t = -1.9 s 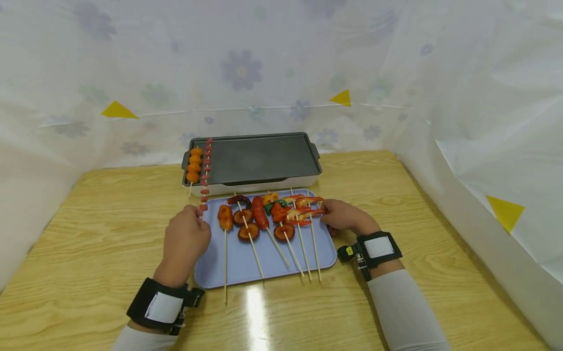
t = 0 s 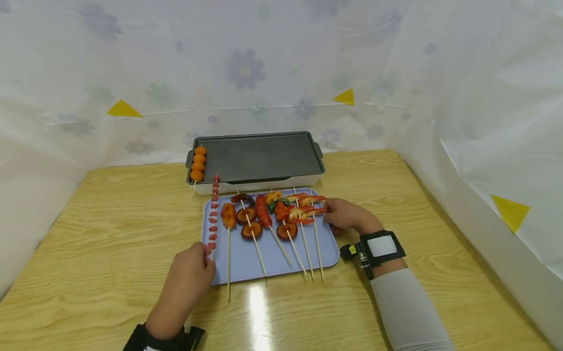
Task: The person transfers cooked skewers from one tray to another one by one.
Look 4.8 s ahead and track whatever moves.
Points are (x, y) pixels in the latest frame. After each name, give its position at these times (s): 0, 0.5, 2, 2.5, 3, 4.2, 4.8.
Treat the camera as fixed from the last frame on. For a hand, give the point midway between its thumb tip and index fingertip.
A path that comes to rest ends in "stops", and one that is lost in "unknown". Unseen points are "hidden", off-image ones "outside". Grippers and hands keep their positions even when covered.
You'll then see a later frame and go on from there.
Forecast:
skewer of small red meat pieces: (214, 213) (215, 220) (219, 237) (212, 237) stops
left hand: (211, 260) (211, 268) (218, 286) (214, 268) (207, 211) (196, 178) (195, 188)

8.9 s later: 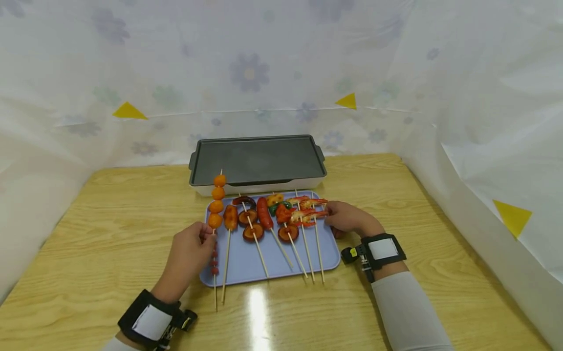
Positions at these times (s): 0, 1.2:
skewer of four orange balls: (217, 201) (217, 221)
left hand: (215, 236) (216, 255)

